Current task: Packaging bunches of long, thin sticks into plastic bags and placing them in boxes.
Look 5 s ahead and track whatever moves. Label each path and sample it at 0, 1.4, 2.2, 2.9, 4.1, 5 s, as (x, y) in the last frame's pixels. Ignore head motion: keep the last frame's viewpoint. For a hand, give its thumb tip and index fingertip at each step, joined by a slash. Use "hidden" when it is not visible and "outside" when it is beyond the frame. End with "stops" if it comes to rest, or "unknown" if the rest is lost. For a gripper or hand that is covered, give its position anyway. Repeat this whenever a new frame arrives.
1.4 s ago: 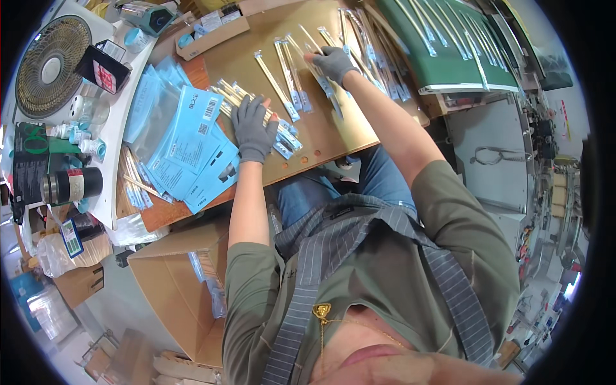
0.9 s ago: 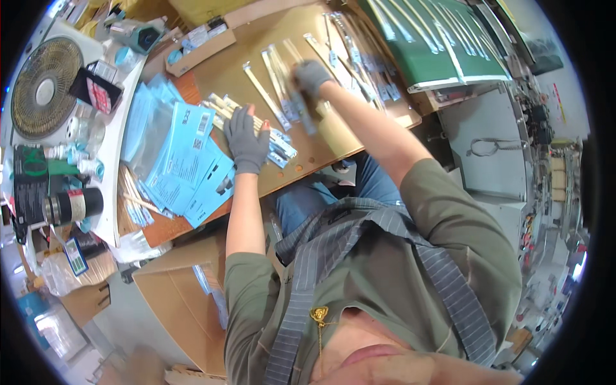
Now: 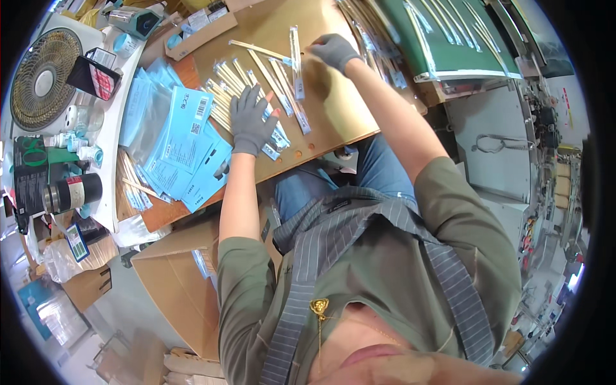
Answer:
left hand: (277, 111)/(270, 94) (286, 96)/(277, 75) (271, 103)/(266, 90) (270, 106)/(265, 91) (279, 101)/(274, 84) (283, 102)/(269, 86)
right hand: (309, 50)/(314, 49) (305, 59)/(312, 40) (309, 59)/(316, 62) (309, 46)/(323, 51) (307, 51)/(314, 55) (361, 44)/(373, 33)

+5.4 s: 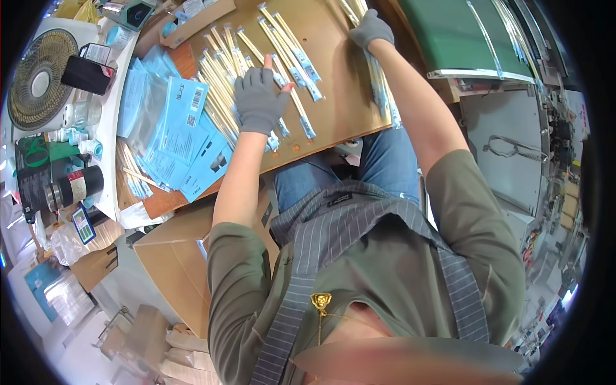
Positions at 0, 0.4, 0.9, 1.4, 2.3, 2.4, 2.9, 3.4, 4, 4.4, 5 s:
left hand: (287, 86)/(266, 60) (291, 64)/(256, 51) (284, 67)/(256, 53) (280, 72)/(278, 54) (274, 83)/(267, 64) (276, 82)/(270, 62) (276, 80)/(270, 64) (291, 70)/(286, 55) (254, 81)/(248, 66) (255, 81)/(253, 63) (260, 72)/(252, 61)
right hand: (359, 31)/(371, 19) (357, 33)/(369, 21) (353, 32)/(366, 21) (335, 34)/(350, 22) (312, 40)/(314, 39) (312, 36)/(316, 34) (310, 38)/(313, 38) (292, 45)/(299, 41) (277, 46)/(288, 52) (299, 38)/(306, 39) (294, 21)/(303, 24)

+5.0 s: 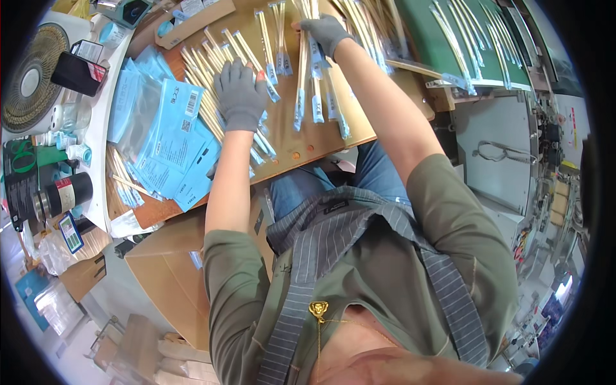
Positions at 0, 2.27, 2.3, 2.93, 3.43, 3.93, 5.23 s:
left hand: (258, 76)/(250, 65) (263, 74)/(261, 73) (253, 73)/(249, 71) (277, 81)/(269, 66) (258, 87)/(251, 67) unknown
right hand: (294, 25)/(302, 28) outside outside (312, 4)/(304, 13) (309, 48)/(307, 52) (306, 44)/(313, 49) (324, 87)/(324, 72)

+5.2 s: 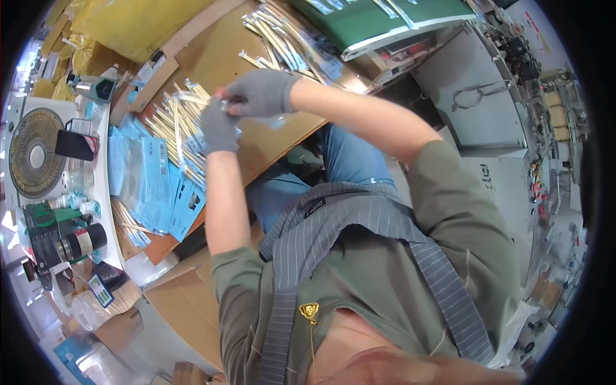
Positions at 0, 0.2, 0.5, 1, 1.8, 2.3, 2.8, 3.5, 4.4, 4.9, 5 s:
bunch of wrapped wooden chopsticks: (289, 48) (289, 48) (289, 48) (300, 54) (300, 120) (290, 107) (276, 75) (281, 73) (254, 61) (263, 196) (266, 203)
left hand: (219, 92)/(231, 90) (177, 109)/(177, 116) (258, 69)/(249, 75) (263, 47)/(271, 50) (278, 121)/(284, 119) (277, 99)/(281, 108) (279, 60)/(254, 75) (252, 58)/(253, 71) (278, 87)/(262, 60) (202, 176)/(200, 172) (174, 178)/(168, 179)
right hand: (242, 104)/(244, 91) (287, 46)/(288, 25) outside (278, 32)/(302, 21) (293, 121)/(289, 119) (290, 109)/(299, 98) (278, 85)/(289, 74) (280, 70)/(291, 63) (260, 87)/(248, 41) (249, 154)/(250, 162) (245, 158)/(247, 165)

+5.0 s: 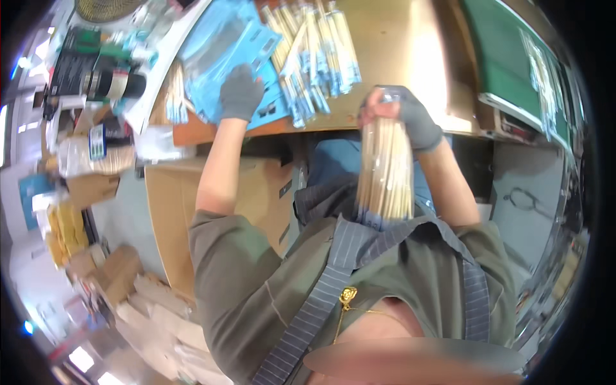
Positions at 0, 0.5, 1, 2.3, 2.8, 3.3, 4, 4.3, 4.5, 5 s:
bunch of wrapped wooden chopsticks: (386, 162) (347, 152) (370, 154) (407, 184) (443, 208) (451, 164) (408, 11) (379, 50) (390, 48) (390, 48)
blue and clear plastic bag: (229, 50) (206, 50) (351, 51) (436, 171) (475, 200) (505, 185) (410, 13) (374, 43) (388, 47) (388, 47)
left hand: (259, 77)/(249, 75) (196, 74)/(190, 69) (364, 57)/(368, 68) (386, 195)/(388, 189) (439, 220)/(441, 214) (530, 148)/(532, 141) outside (293, 52)/(270, 52) (314, 48)/(276, 44) (309, 52)/(278, 52)
right hand: (378, 108)/(370, 115) (335, 104)/(321, 94) (399, 108)/(382, 84) (527, 267)/(522, 269) (532, 274)/(534, 277) (511, 196)/(514, 182) (471, 19)/(467, 14) (361, 66)/(367, 46) (321, 38)/(341, 32) (319, 34)/(341, 36)

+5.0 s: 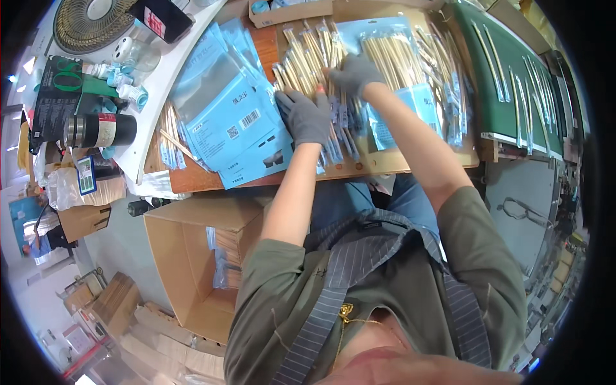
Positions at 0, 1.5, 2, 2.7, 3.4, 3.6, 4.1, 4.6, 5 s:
bunch of wrapped wooden chopsticks: (318, 87) (314, 51) (357, 198) (372, 223) (372, 228) (365, 226) (374, 219) stops
blue and clear plastic bag: (223, 108) (223, 108) (223, 108) (212, 99) (219, 101) (242, 110) (311, 121) (311, 123) (324, 119)
left hand: (316, 89)/(282, 87) (330, 91)/(320, 65) (348, 193)/(363, 161) (219, 133)/(214, 136) (204, 109)/(203, 113) (268, 114)/(263, 118) (321, 124)/(323, 125) (340, 145)/(336, 139) (355, 162)/(352, 154)
right hand: (326, 67)/(347, 67) (323, 90)/(306, 44) (328, 170)/(306, 110) (364, 166)/(360, 171) (361, 170)/(356, 175) (347, 180)/(321, 141) (352, 166)/(337, 152) (354, 166)/(336, 149) (348, 165)/(336, 150)

